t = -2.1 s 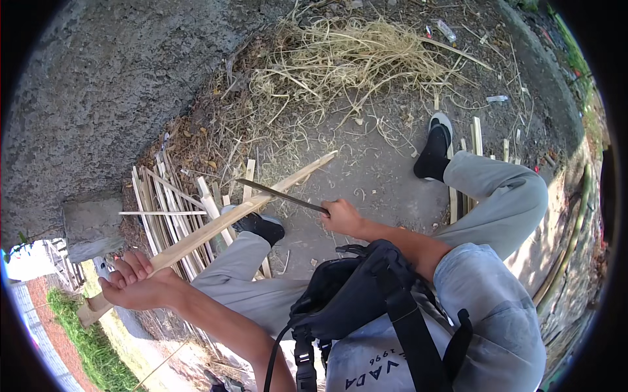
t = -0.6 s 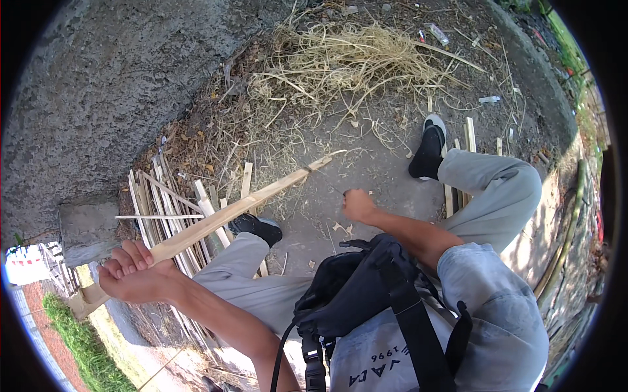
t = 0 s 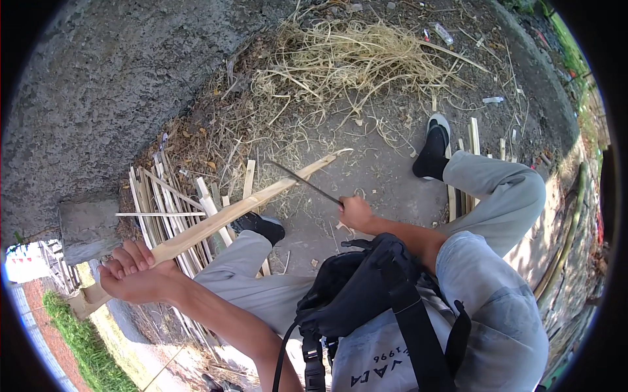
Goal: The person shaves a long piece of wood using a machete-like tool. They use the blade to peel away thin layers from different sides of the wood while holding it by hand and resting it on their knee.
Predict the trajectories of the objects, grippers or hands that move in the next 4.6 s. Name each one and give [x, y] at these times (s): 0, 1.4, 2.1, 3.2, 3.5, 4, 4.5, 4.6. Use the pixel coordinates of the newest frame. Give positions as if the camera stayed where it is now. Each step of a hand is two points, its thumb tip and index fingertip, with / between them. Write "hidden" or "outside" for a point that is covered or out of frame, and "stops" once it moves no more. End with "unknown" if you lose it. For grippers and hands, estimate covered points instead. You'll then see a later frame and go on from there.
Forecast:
long pale bamboo strip: [213, 224] [205, 227] [222, 237] [212, 248] [213, 245] [206, 253] [193, 250] [196, 238]
machete with wooden handle: [316, 189] [354, 187] [353, 195] [318, 209] [367, 193] [342, 197] [359, 117] [372, 83]
left hand: [100, 263]/[122, 275] [99, 257]/[122, 272] [110, 280]/[129, 294] [104, 286]/[123, 299] [105, 280]/[123, 293] [107, 288]/[125, 298] [93, 276]/[105, 268] [82, 259]/[99, 247]
right hand: [344, 210]/[347, 207] [360, 206]/[362, 211] [366, 215]/[369, 213] [349, 227]/[350, 220] [378, 210]/[383, 209] [360, 214]/[367, 211] [387, 150]/[392, 145] [399, 126]/[403, 128]

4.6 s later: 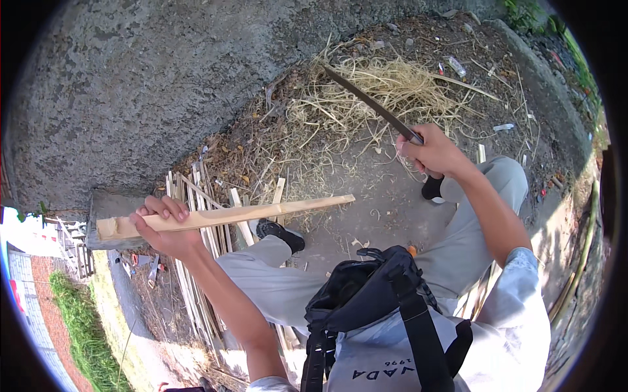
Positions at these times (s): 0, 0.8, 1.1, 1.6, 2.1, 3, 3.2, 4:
long pale bamboo strip: [231, 216] [314, 85] [319, 79] [328, 76] [386, 42] [378, 111] [373, 117] [358, 127]
machete with wooden handle: [381, 111] [359, 65] [352, 57] [351, 52] [434, 39] [464, 86] [461, 88] [455, 87]
left hand: [131, 212]/[150, 206] [301, 14]/[309, 29] [339, 29]/[314, 20] [347, 28]/[319, 19] [289, 109]/[288, 127] [291, 170]/[279, 162] [287, 169]/[285, 169] [213, 170]/[220, 170]
right hand: [401, 147]/[406, 149] [342, 121]/[363, 104] [337, 119]/[361, 106] [339, 112]/[360, 102] [382, 64]/[402, 72] [452, 57]/[444, 56] [452, 59]/[445, 59] [463, 64]/[456, 65]

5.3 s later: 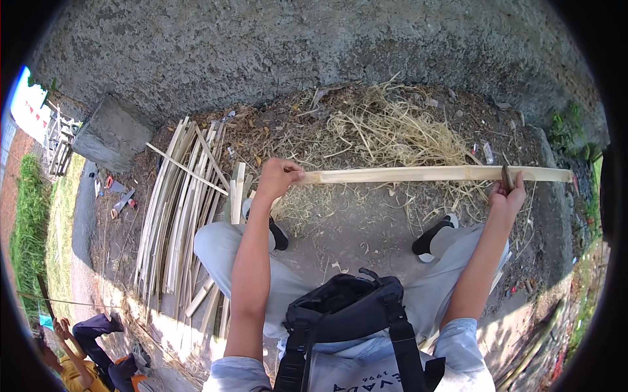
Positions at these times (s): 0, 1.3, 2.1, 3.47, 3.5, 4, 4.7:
long pale bamboo strip: [427, 173] [422, 166] [433, 159] [385, 149] [383, 149] [375, 147] [380, 145]
machete with wooden handle: [507, 176] [509, 177] [512, 180] [478, 163] stops
left hand: [301, 173]/[298, 171] [279, 147]/[279, 150] [307, 164]/[306, 165] [309, 144]/[316, 149] [309, 144]/[316, 149] [309, 143]/[315, 148] [303, 142]/[312, 144]
right hand: [522, 169]/[515, 169] [522, 175]/[516, 174] [525, 178]/[519, 178] [486, 151]/[480, 152] stops

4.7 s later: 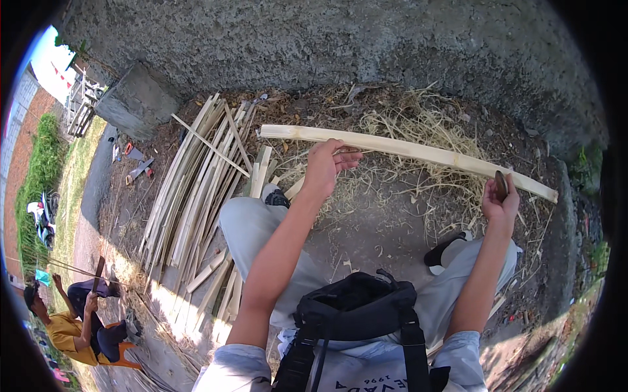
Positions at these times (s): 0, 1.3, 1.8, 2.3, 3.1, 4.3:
long pale bamboo strip: [414, 151] [393, 155] [309, 146] [313, 154] [316, 158] [313, 160]
machete with wooden handle: [501, 184] [461, 183] [398, 216] [396, 225] [382, 220] [353, 204]
left hand: [340, 136]/[348, 138] [295, 121]/[310, 123] [197, 82]/[204, 116] [296, 111]/[292, 136] [306, 117]/[307, 141] [295, 121]/[299, 148]
right hand: [509, 172]/[504, 173] [474, 167]/[466, 168] [381, 218]/[379, 218] [393, 236]/[400, 241] [385, 233]/[391, 238] [364, 215]/[364, 231]

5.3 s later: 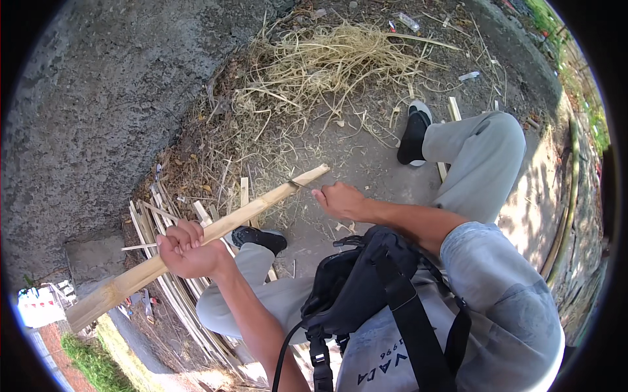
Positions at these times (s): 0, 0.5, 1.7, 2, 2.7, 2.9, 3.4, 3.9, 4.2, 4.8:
long pale bamboo strip: [208, 233] [208, 230] [195, 220] [196, 212] [208, 212] [205, 217] [209, 234] [207, 228] [207, 226] [200, 220]
machete with wooden handle: [306, 189] [279, 197] [304, 190] [294, 187] [295, 187] [300, 187] [315, 182] [310, 183] [323, 175] [320, 191]
left hand: [152, 230]/[178, 248] [151, 232]/[178, 250] [150, 215]/[173, 220] [149, 212]/[172, 199] [149, 208]/[183, 224] [147, 218]/[174, 228] [162, 231]/[195, 239] [154, 229]/[184, 239] [153, 228]/[183, 238] [146, 221]/[177, 231]
right hand: [314, 187]/[326, 195] [314, 207]/[325, 209] [319, 193]/[329, 199] [312, 193]/[321, 197] [316, 197]/[324, 200] [327, 195]/[333, 196] [325, 190]/[334, 193] [321, 190]/[330, 197] [337, 184]/[345, 189] [334, 195]/[342, 201]

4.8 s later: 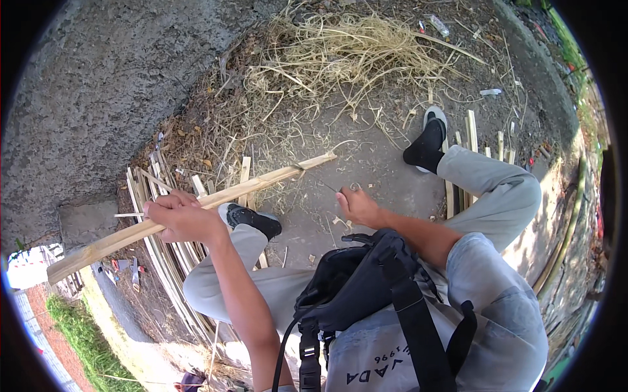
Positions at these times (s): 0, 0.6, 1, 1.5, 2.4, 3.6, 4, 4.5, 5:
long pale bamboo strip: [201, 206] [201, 210] [199, 212] [193, 206] [181, 196] [173, 194] [177, 194] [179, 200] [183, 205]
machete with wooden handle: [326, 185] [335, 181] [297, 186] [343, 185] [329, 179] [282, 173] [292, 177] [319, 175] [328, 177]
left hand: [145, 202]/[176, 215] [150, 205]/[171, 215] [151, 200]/[173, 211] [152, 191]/[171, 203] [166, 162]/[189, 182] [152, 164]/[170, 182] [155, 170]/[174, 185] [153, 177]/[176, 192] [153, 186]/[180, 203]
right hand: [339, 192]/[345, 198] [345, 197]/[351, 201] [331, 201]/[336, 207] [341, 199]/[354, 206] [342, 198]/[353, 198] [306, 194]/[314, 196] [297, 189]/[306, 191] [324, 187]/[332, 189] [336, 199]/[346, 201]

